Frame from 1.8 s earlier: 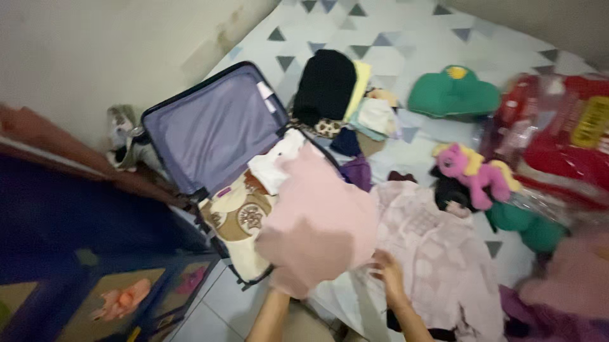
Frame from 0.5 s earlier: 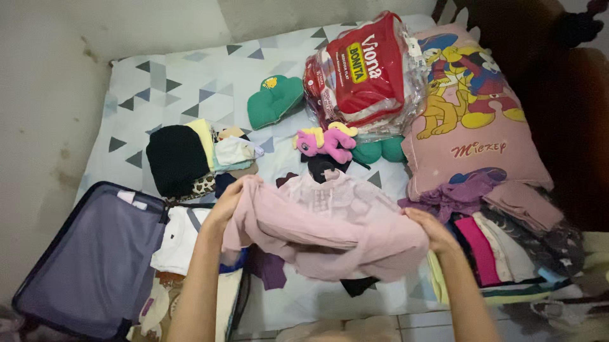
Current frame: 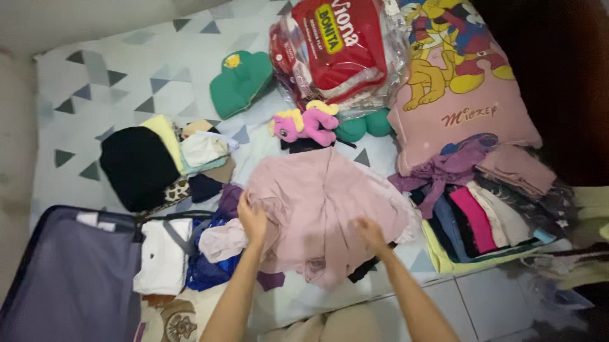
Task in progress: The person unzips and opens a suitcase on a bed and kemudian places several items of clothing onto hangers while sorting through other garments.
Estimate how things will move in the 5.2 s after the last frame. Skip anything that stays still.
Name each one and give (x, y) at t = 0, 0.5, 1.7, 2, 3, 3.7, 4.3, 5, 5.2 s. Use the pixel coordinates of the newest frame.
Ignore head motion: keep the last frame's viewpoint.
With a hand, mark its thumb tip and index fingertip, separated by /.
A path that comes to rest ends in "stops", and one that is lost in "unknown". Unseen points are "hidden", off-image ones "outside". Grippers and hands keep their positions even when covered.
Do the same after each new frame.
plain dusty pink garment: (322, 214) (321, 214) (331, 222) (339, 228) (301, 230) (302, 214) (299, 210) (308, 195) (310, 216)
pale pink patterned blouse: (407, 220) (407, 220) (407, 220) (407, 220) (407, 220) (407, 220) (368, 190) (378, 185) (402, 189)
black plastic hanger: hidden hidden hidden hidden hidden hidden (323, 169) (398, 136) (428, 136)
left hand: (259, 202)/(245, 191) (287, 248)/(279, 236) (343, 234)/(342, 227) (227, 222)/(224, 220) (241, 249)/(237, 252) (292, 206)/(292, 206) (280, 210)/(275, 204) (262, 188)/(263, 184) (249, 183)/(249, 178)
right hand: (356, 226)/(354, 222) (328, 261)/(328, 262) (396, 232)/(395, 229) (457, 204)/(459, 197) (362, 210)/(362, 205) (324, 172)/(327, 161) (322, 174)/(323, 170) (410, 122)/(413, 127) (457, 109)/(458, 119)

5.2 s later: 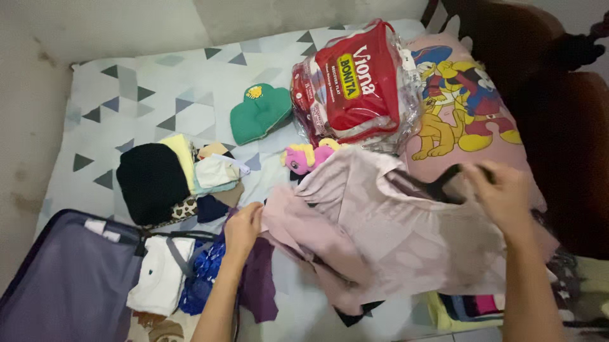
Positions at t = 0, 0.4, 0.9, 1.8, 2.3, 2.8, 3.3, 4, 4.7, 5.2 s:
plain dusty pink garment: (314, 247) (314, 250) (308, 247) (310, 241) (310, 241) (310, 241) (310, 241) (310, 241) (300, 238) (294, 231)
pale pink patterned blouse: (409, 233) (423, 231) (406, 248) (331, 263) (272, 247) (159, 284) (168, 298) (179, 288) (163, 315) (163, 299)
black plastic hanger: (440, 186) (478, 182) (437, 214) (348, 254) (170, 309) (76, 320) (97, 331) (116, 338) outside outside
left hand: (258, 208)/(259, 203) (265, 203)/(264, 182) (240, 194)/(233, 166) (314, 274)/(316, 241) (194, 298)/(193, 283) (108, 314)/(111, 314) (105, 334)/outside (210, 297)/(218, 296) (125, 331)/(139, 321) (137, 330)/(150, 319)
right hand: (470, 165)/(470, 173) (543, 162)/(545, 185) (489, 210)/(495, 225) (352, 266)/(365, 267) (333, 239)/(350, 187) (240, 312)/(245, 291) (220, 289)/(211, 274) (232, 280)/(224, 272) (270, 254)/(263, 236) (293, 219)/(293, 207)

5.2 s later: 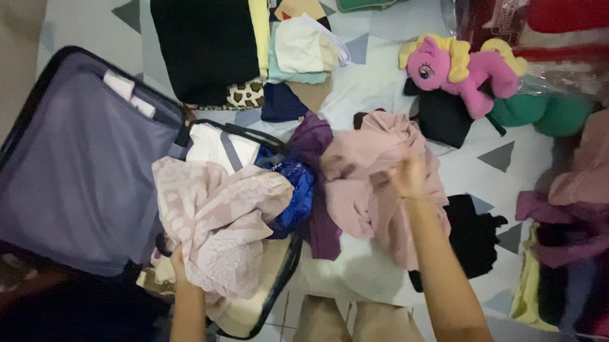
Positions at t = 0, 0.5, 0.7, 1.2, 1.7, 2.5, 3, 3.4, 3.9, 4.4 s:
plain dusty pink garment: (383, 181) (417, 193) (408, 198) (384, 179) (391, 178) (413, 186) (413, 190) (408, 179) (401, 158) (407, 167)
pale pink patterned blouse: (221, 219) (233, 208) (236, 214) (238, 219) (253, 213) (268, 228) (296, 234) (314, 216) (306, 216) (308, 221)
left hand: (192, 243)/(205, 232) (228, 239)/(240, 233) (245, 233)/(252, 230) (292, 229)/(294, 226) (310, 214)/(312, 213) (389, 255)/(385, 243) (393, 244)/(391, 237) (392, 169)/(388, 164) (381, 165)/(378, 160) (402, 158)/(403, 155)
right hand: (390, 167)/(397, 152) (467, 217)/(450, 184) (408, 160)/(401, 129) (340, 215)/(340, 184) (333, 210)/(339, 206) (418, 250)/(421, 241) (429, 256)/(446, 252) (472, 287)/(472, 283) (423, 177)/(423, 162) (436, 222)/(429, 212)

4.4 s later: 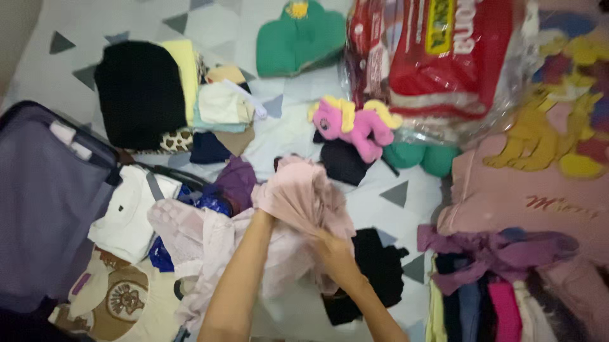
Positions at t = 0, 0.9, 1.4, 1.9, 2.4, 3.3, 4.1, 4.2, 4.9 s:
plain dusty pink garment: (304, 199) (322, 270) (298, 232) (342, 281) (336, 214) (330, 215) (331, 242) (321, 257) (311, 276)
pale pink patterned blouse: (219, 252) (247, 261) (250, 276) (268, 266) (267, 237) (259, 224) (271, 217) (278, 243) (254, 277)
black plastic hanger: (181, 287) hidden hidden hidden hidden (214, 263) (164, 291) outside outside
left hand: (306, 193)/(309, 190) (302, 229)/(309, 225) (357, 247)/(358, 238) (341, 203)/(333, 185) (287, 220)/(269, 200) (226, 261)/(231, 260) (193, 216)/(214, 233) (206, 227)/(221, 245) (193, 279)/(200, 272)
right hand: (315, 245)/(311, 237) (312, 241)/(310, 243) (323, 310)/(332, 304) outside (346, 266)/(348, 261) (362, 204)/(370, 191) (352, 190)/(340, 185) (351, 204)/(340, 198) (318, 224)/(304, 218)

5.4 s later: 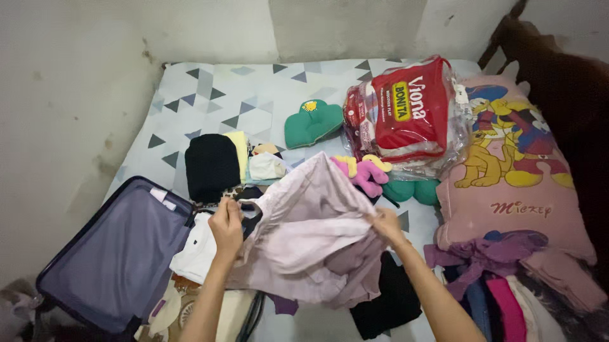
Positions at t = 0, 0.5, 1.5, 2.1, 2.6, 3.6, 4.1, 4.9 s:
plain dusty pink garment: (347, 266) (360, 255) (354, 291) (369, 270) (382, 267) (415, 278) (358, 219) (375, 305)
pale pink patterned blouse: (300, 228) (304, 249) (327, 258) (377, 233) (490, 264) (460, 290) (396, 251) (384, 313)
black plastic hanger: (249, 217) (271, 243) (338, 229) (427, 218) outside (470, 280) (364, 272) (318, 284)
left hand: (231, 201)/(238, 209) (268, 220)/(268, 232) (329, 218)/(331, 217) (369, 315)/(376, 309) (378, 300)/(387, 289) (436, 253)/(460, 225) (353, 223)/(347, 207) (377, 287)/(386, 283)
right hand: (358, 220)/(363, 218) (388, 210)/(388, 218) (361, 239)/(386, 212) (449, 251)/(458, 244) outside (493, 319)/(500, 314) (368, 305)/(376, 285) (388, 326)/(385, 318)

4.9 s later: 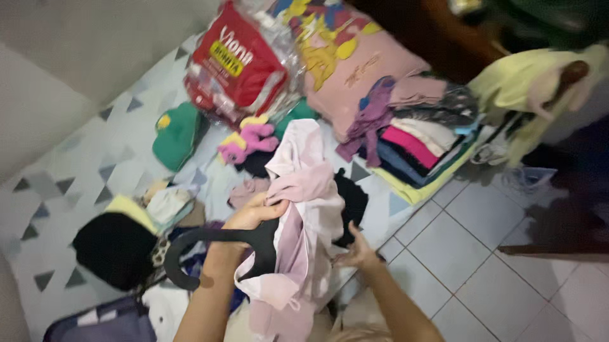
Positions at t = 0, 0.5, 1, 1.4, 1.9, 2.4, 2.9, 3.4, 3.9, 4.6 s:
plain dusty pink garment: (295, 219) (374, 235) (493, 280) (455, 218) (415, 222) (405, 231) (400, 230) (390, 238) (421, 251) (400, 256)
pale pink patterned blouse: (304, 219) (389, 238) (556, 315) (475, 244) (438, 236) (430, 241) (416, 250) (409, 255) (414, 233) (438, 256)
black plastic hanger: (243, 242) (346, 221) (563, 267) (426, 211) (358, 201) (362, 200) (360, 204) (369, 205) (356, 214) (385, 233)
left hand: (284, 206)/(292, 199) (393, 202)/(402, 205) outside (505, 197)/(510, 204) (431, 204)/(442, 201) (428, 201)/(438, 197) (423, 196)/(427, 190) (440, 200)/(448, 203) (416, 197)/(427, 190) (456, 243)/(456, 233)
right hand: (347, 229)/(348, 227) (441, 256)/(433, 251) (550, 307)/(535, 295) (503, 248)/(494, 241) (443, 238)/(438, 233) (464, 270)/(486, 250) (476, 282)/(464, 271) (438, 251)/(427, 246) (503, 271)/(502, 260) (470, 258)/(481, 237)

